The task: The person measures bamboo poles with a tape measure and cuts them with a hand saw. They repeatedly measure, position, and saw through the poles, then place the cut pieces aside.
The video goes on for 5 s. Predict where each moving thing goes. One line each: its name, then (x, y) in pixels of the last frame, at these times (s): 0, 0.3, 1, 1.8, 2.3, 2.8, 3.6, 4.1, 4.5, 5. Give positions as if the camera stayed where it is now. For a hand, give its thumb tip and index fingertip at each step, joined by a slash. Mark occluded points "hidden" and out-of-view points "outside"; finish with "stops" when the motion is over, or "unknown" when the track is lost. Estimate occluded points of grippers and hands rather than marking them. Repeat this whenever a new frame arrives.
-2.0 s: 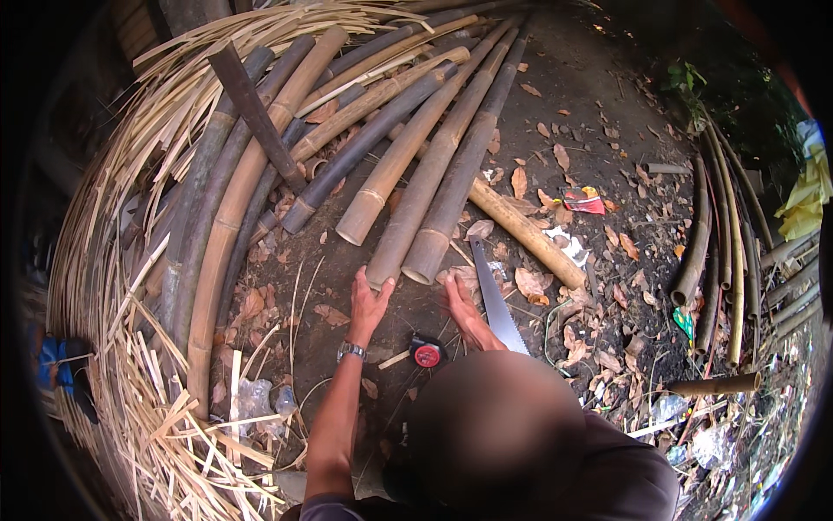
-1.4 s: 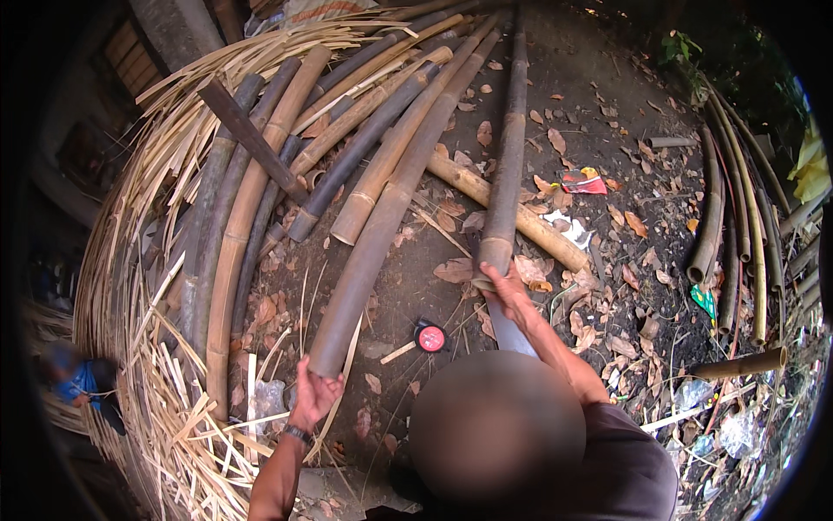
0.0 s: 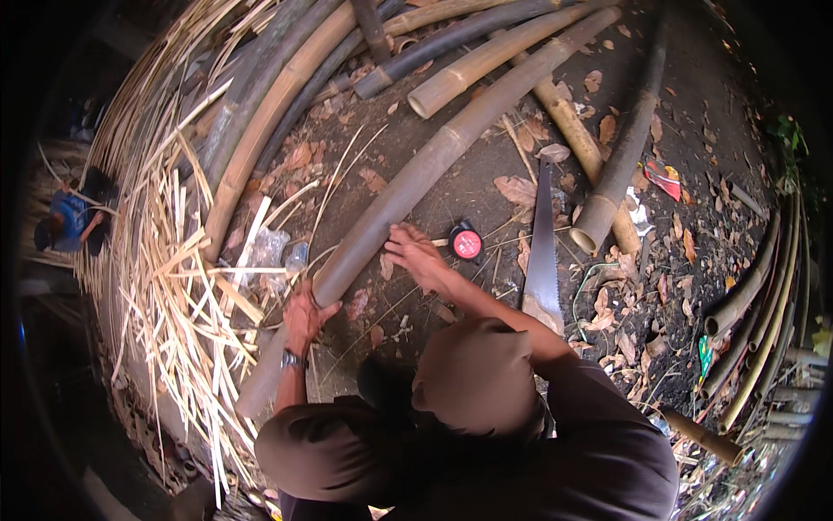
long brown bamboo pole: (414, 180) (424, 169) (387, 204) (283, 350) (287, 321) (346, 263) (320, 321) (319, 364) (308, 365) (308, 365)
red and black tape measure: (465, 242) (468, 239) (468, 240) (468, 242) (468, 242) (468, 242) (467, 235) (422, 304) (370, 320) (452, 285)
left hand: (342, 308)/(312, 281) (342, 301)/(316, 273) (275, 348)/(245, 339) (266, 391)/(265, 350) (248, 407)/(247, 375) (324, 319)/(292, 298) (340, 333)/(312, 310) (361, 345)/(334, 326) (374, 327)/(375, 320) (265, 368)/(270, 361)
right hand: (391, 228)/(389, 223) (480, 239)/(473, 236) (442, 144)/(425, 156) (464, 151)/(444, 159) (399, 179)/(390, 186) (362, 246)/(360, 246) (466, 247)/(466, 223) (412, 289)/(406, 290) (373, 322)/(367, 310) (480, 267)/(461, 253)

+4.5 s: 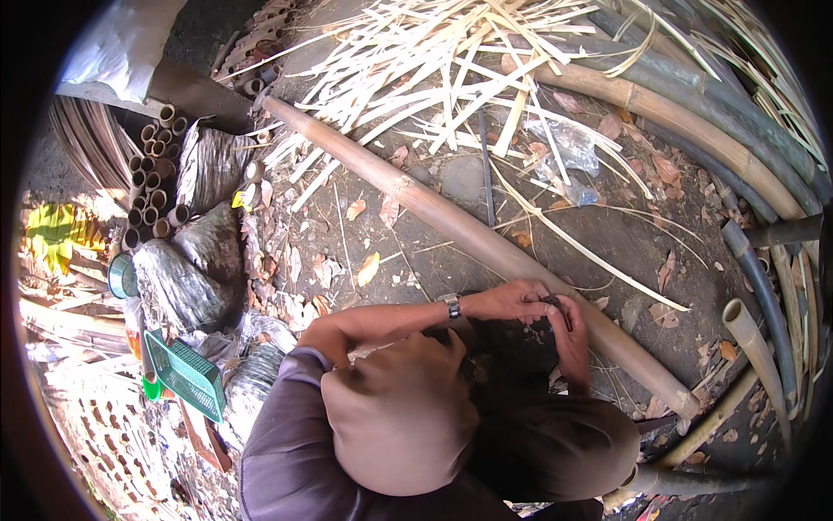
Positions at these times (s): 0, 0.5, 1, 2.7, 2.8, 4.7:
red and black tape measure: (553, 307) (607, 391) (577, 355) (609, 353) (621, 363) (643, 361)
left hand: (548, 314)/(546, 305) (444, 174)/(453, 178) (465, 228)/(474, 238) (379, 170)/(367, 168) (395, 170)/(376, 163) (486, 252)/(511, 224)
right hand: (551, 310)/(555, 295) (606, 394)/(616, 373) (573, 358)/(581, 344) (593, 358)/(609, 346) (606, 367)/(621, 356) (638, 361)/(643, 342)

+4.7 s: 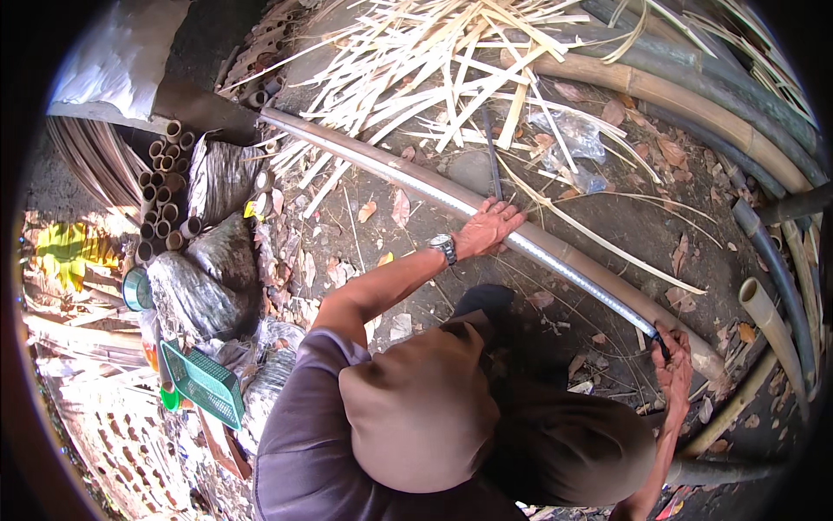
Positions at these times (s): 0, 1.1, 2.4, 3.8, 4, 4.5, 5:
long brown bamboo pole: (501, 224) (501, 224) (501, 224) (501, 224) (501, 224) (529, 247) (474, 235)
red and black tape measure: (662, 345) (660, 341) (652, 345) (602, 358) (599, 355) (601, 372) (601, 372)
left hand: (499, 245)/(522, 215) (509, 234)/(510, 203) (398, 172)/(406, 171) (411, 187)/(419, 193) (487, 261)/(494, 268) (408, 166)/(413, 181) (390, 166)/(402, 171)
right hand: (658, 346)/(662, 326) (658, 347)/(661, 329) (651, 344)/(656, 328) (592, 363)/(606, 339) (592, 359)/(608, 335) (623, 335)/(653, 314) (634, 358)/(657, 324)

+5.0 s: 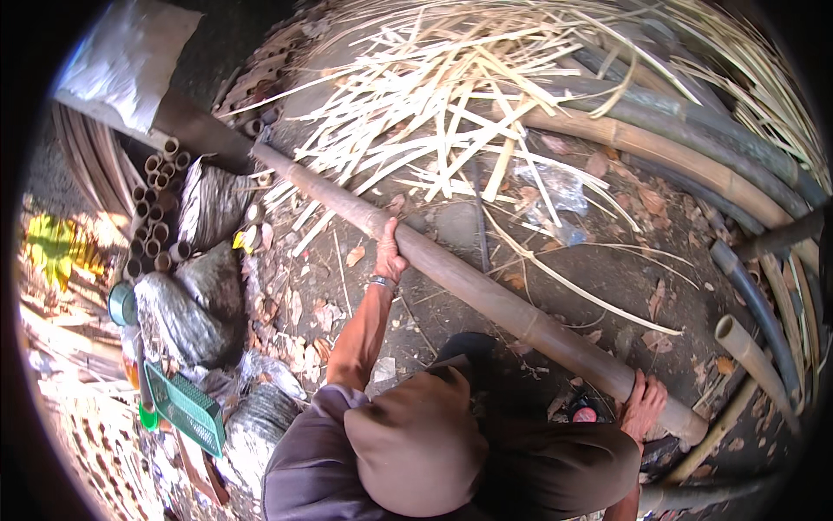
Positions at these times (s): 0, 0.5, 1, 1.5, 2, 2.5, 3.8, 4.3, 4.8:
long brown bamboo pole: (469, 287) (470, 197) (601, 72) (534, 54) (628, 274) (539, 291) (496, 299) (494, 294) (482, 271)
short dark bamboo pole: (761, 306) (761, 306) (761, 306) (761, 306) (761, 306) (761, 306) (761, 306) (774, 298) (756, 365)
left hand: (392, 219)/(403, 223) (356, 134)/(401, 122) unknown
right hand: (620, 402)/(641, 370) (652, 394)/(683, 365) (616, 335)/(655, 293) unknown

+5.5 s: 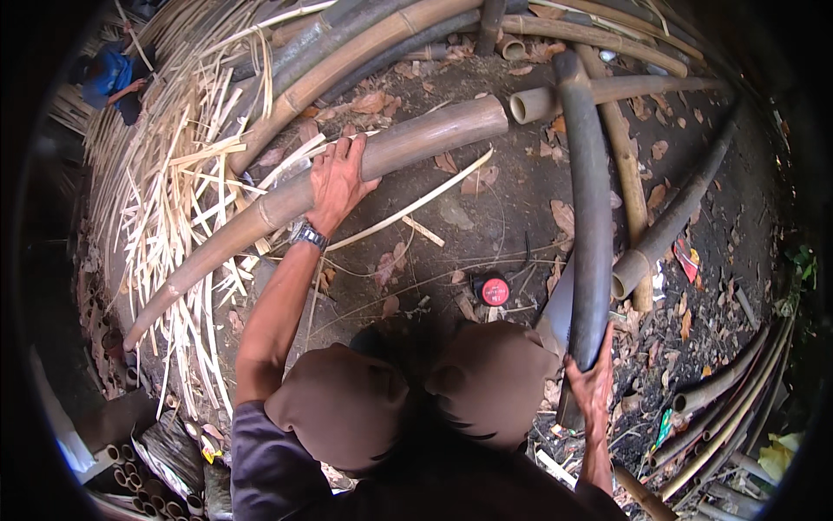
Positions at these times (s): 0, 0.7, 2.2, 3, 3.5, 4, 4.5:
long brown bamboo pole: (280, 206) (294, 226) (299, 226) (317, 217) stops
short dark bamboo pole: (592, 234) (443, 197) (447, 225) stops
hand saw with wooden handle: (560, 306) (560, 306) (575, 198) (509, 155) (506, 153) (511, 169) (504, 132)
left hand: (376, 184)/(365, 139) (387, 216)/(383, 170) (474, 182)/(471, 136) (492, 151)/(464, 145) (490, 167)/(464, 139) (486, 177)/(468, 143) (486, 175)/(469, 143)
right hand: (571, 359)/(617, 321) (445, 265)/(469, 228) (568, 306)/(576, 293) (527, 220)/(538, 193) (522, 205)/(532, 181) (531, 232)/(542, 206) (526, 203)/(535, 173)

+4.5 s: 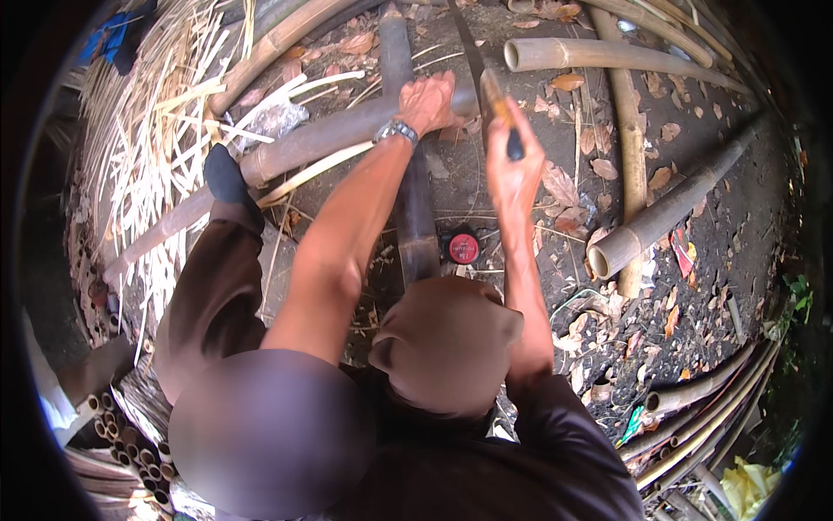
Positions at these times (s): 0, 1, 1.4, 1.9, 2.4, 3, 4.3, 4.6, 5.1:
long brown bamboo pole: (276, 158) (278, 157) (270, 161) (275, 158) (269, 162) stops
hand saw with wooden handle: (482, 76) (489, 150) (479, 104) (487, 160) (490, 204) (487, 184) (486, 207) (466, 88) (465, 107)
left hand: (461, 123)/(445, 88) (454, 124)/(441, 92) (457, 121)/(444, 87) (456, 124)/(444, 88) (452, 124)/(441, 86) (455, 119)/(444, 84) (447, 137)/(438, 99) (462, 125)/(456, 83) (460, 129)/(450, 89)
right hand: (496, 154)/(511, 123) (503, 231)/(520, 199) (501, 193)/(517, 162) (507, 240)/(519, 211) (504, 283)/(521, 252) (508, 259)/(525, 227) (508, 296)/(522, 264) (492, 149)/(505, 123) (491, 178)/(504, 153)

